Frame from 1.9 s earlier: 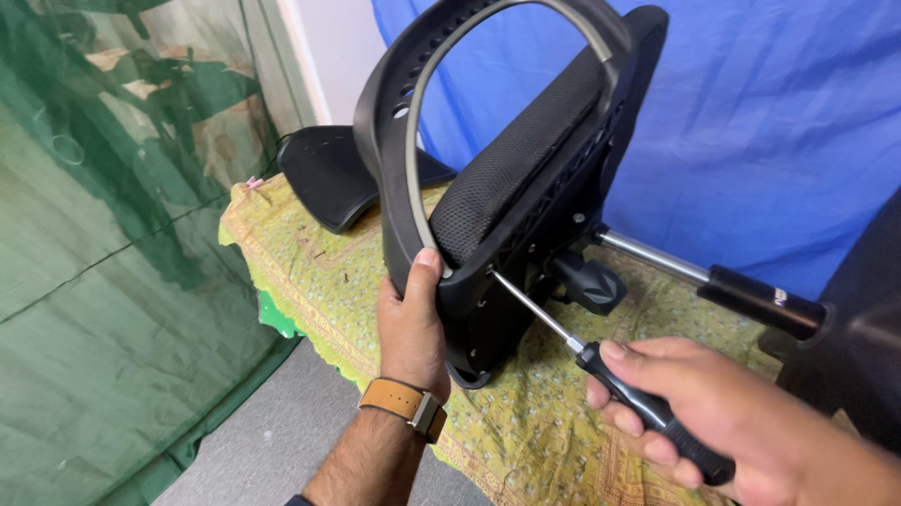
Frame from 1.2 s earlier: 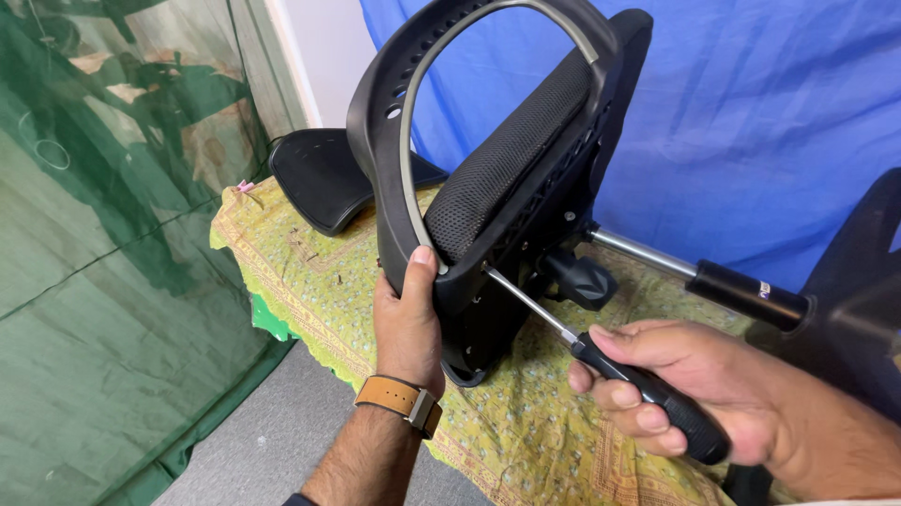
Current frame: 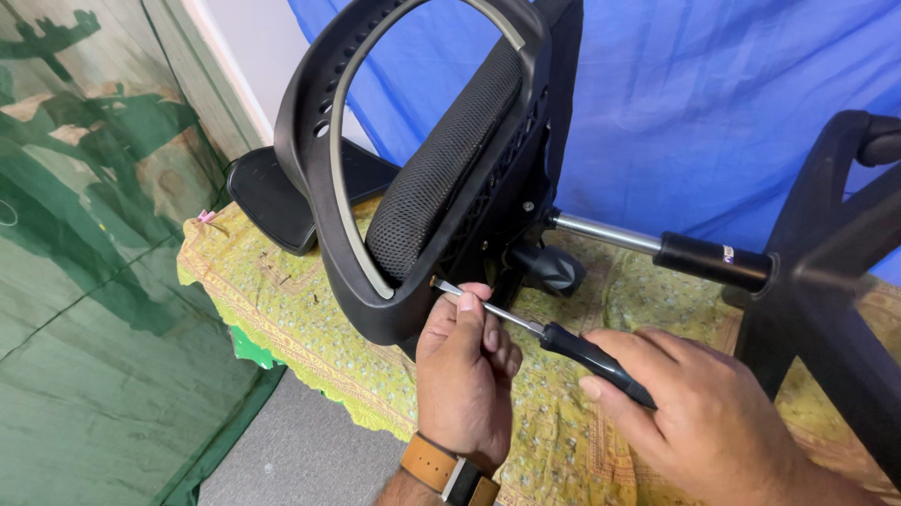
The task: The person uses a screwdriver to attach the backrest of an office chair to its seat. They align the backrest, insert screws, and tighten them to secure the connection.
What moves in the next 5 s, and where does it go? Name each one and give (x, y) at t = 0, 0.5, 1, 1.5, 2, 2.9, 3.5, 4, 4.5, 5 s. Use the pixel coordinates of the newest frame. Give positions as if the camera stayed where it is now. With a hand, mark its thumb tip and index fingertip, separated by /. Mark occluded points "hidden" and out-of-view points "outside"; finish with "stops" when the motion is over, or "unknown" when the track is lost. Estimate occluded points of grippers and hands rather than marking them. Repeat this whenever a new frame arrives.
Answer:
black-handled screwdriver: (558, 339) (565, 336) (555, 332) (554, 349) (555, 338) (561, 331) (550, 333) (549, 335) (560, 302) (549, 339)
left hand: (464, 302)/(485, 307) (366, 270)/(363, 267) (370, 265)/(363, 265) (377, 263)/(365, 264) (378, 259)/(367, 265) (381, 261)/(369, 267) (375, 256)/(363, 262) (382, 251)/(365, 257) stops
right hand: (592, 390)/(597, 341) (603, 387)/(603, 338) (580, 366)/(581, 338) (580, 358)/(575, 393) (566, 346)/(569, 383) (560, 354)/(585, 366) (543, 353)/(574, 374) (549, 313)/(569, 360) (562, 331)/(609, 345) (527, 348)/(530, 371)

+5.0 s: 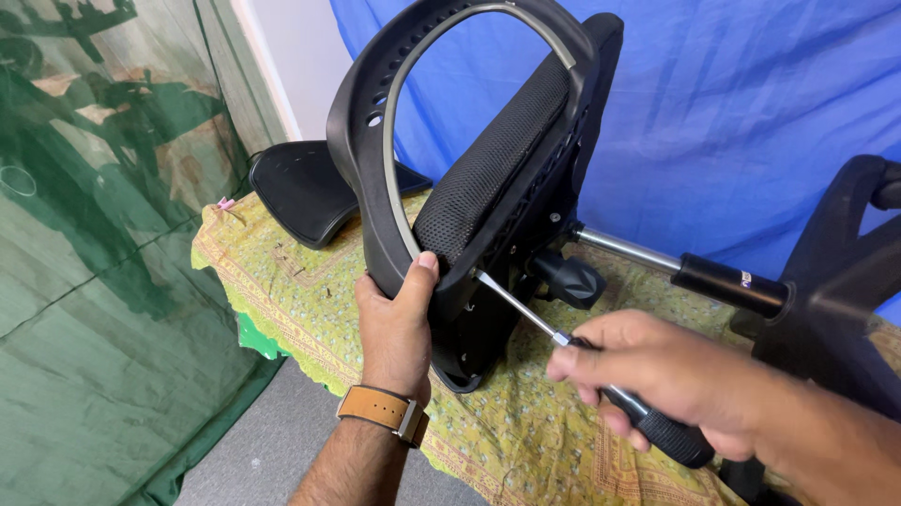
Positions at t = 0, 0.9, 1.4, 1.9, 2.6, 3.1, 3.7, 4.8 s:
black-handled screwdriver: (579, 350) (575, 354) (580, 337) (581, 325) (567, 354) (629, 325) (632, 232) (633, 223)
left hand: (426, 255)/(405, 260) (425, 256)/(403, 261) (424, 255)/(402, 260) (424, 259)/(399, 261) (419, 257)/(399, 261) (425, 258)/(341, 234) (541, 209)/(477, 151) (539, 200)/(477, 148)
right hand: (557, 356)/(557, 380) (564, 336)/(544, 366) (561, 349)/(580, 349) (561, 338)/(589, 340) (540, 336)/(559, 373) (647, 369)/(637, 338) (637, 248)/(643, 266) (632, 234)/(658, 257)

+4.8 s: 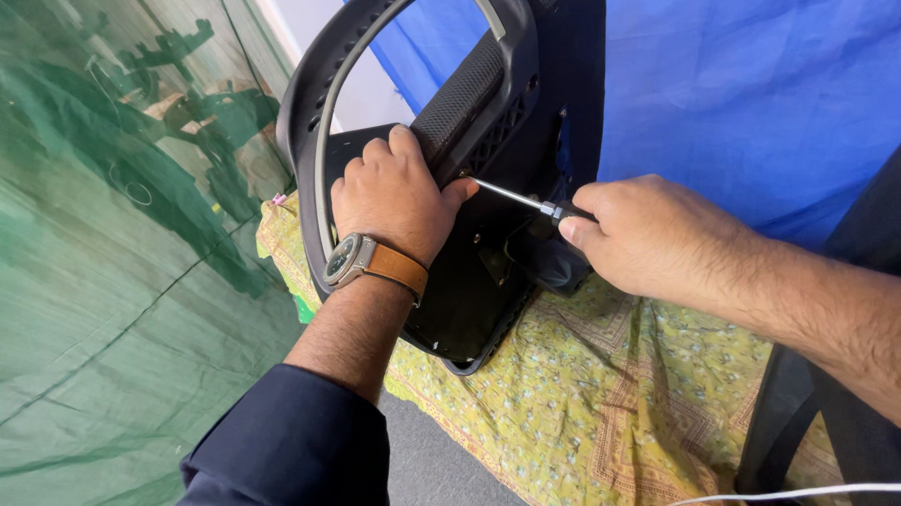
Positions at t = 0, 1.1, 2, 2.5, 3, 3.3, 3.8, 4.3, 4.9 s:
left hand: (474, 189)/(399, 140) (470, 191)/(392, 127) (501, 184)/(523, 189) (472, 181)/(496, 177) (465, 175)/(481, 176) (461, 179)/(481, 177) (457, 182)/(477, 180) (451, 231)/(360, 150) (446, 222)/(375, 174)
right hand: (561, 226)/(596, 251) (569, 240)/(583, 236) (580, 231)/(585, 233) (609, 247)/(603, 217) (593, 254)/(607, 213) (587, 249)/(596, 211) (580, 255)/(595, 225) (592, 254)/(592, 217) (589, 251)/(600, 229)

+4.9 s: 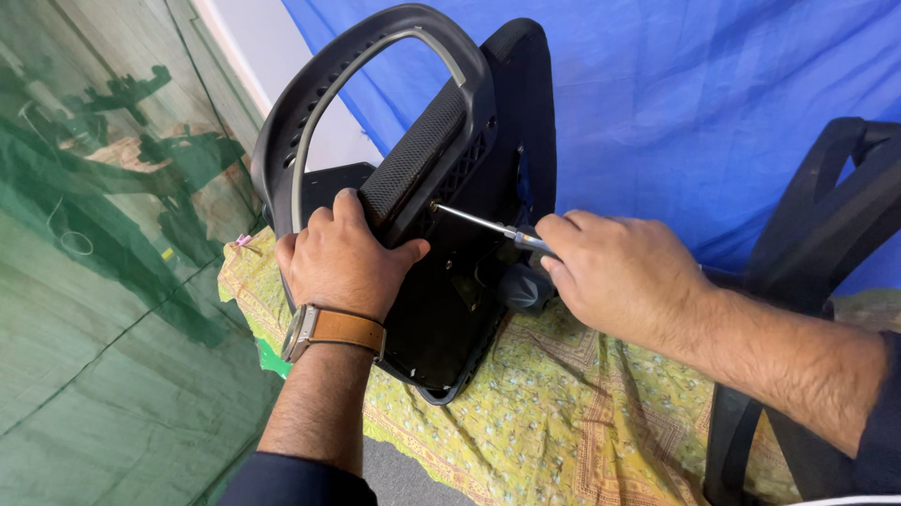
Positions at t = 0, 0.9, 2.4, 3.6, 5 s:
black-handled screwdriver: (529, 240) (526, 249) (526, 235) (524, 228) (510, 256)
right hand: (552, 267)/(559, 248) (522, 255)/(542, 274) (514, 244)/(548, 258) (515, 237)/(557, 249) (493, 253)/(521, 288)

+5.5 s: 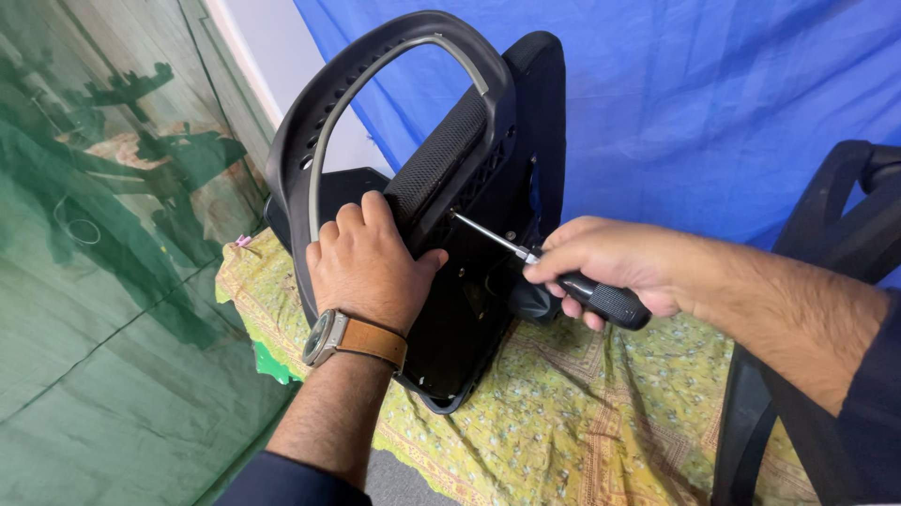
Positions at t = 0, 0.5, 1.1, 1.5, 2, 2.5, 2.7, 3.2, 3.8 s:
black-handled screwdriver: (545, 266) (549, 239) (536, 264) (546, 259) (546, 260) (537, 267) (544, 262) (596, 164) (581, 152)
left hand: (440, 260)/(381, 215) (443, 262)/(381, 214) (438, 265)/(383, 216) (440, 267)/(378, 217) (439, 269)/(380, 216) (434, 272)/(379, 216) (439, 264)/(375, 210) (491, 169)/(428, 129) (507, 139)/(446, 116)
right hand: (529, 269)/(551, 282) (544, 258)/(583, 253) (523, 254)/(538, 288) (532, 271)/(561, 276) (535, 273)/(573, 282) (526, 255)/(545, 292) (536, 268)/(547, 294) (595, 181)/(601, 172) (587, 167)/(593, 173)

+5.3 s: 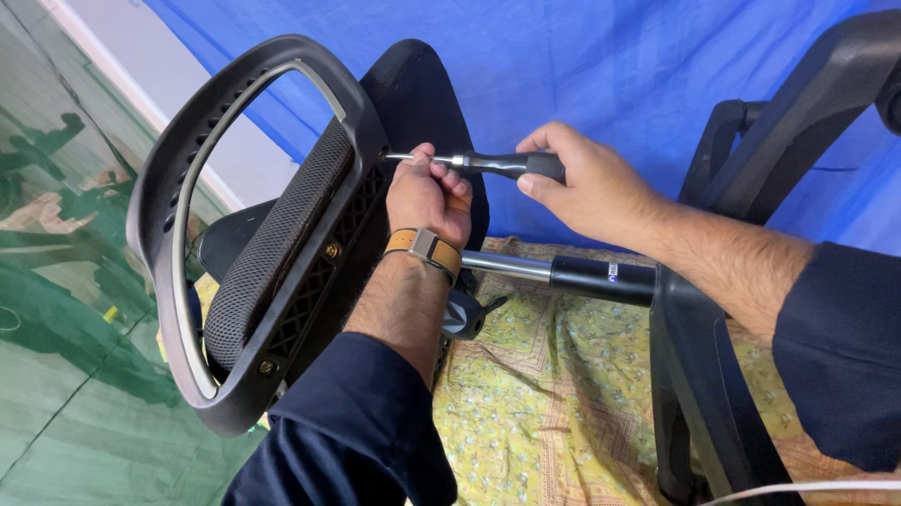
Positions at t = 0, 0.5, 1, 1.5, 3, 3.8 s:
black-handled screwdriver: (479, 163) (479, 151) (470, 146) (469, 162) stops
left hand: (415, 153)/(428, 148) (401, 150)/(413, 143) (391, 150)/(400, 144) stops
right hand: (524, 185)/(528, 156) (527, 165)/(535, 125) (516, 159)/(528, 121) (499, 186)/(512, 156) (480, 188)/(499, 182) (477, 176)/(504, 173)

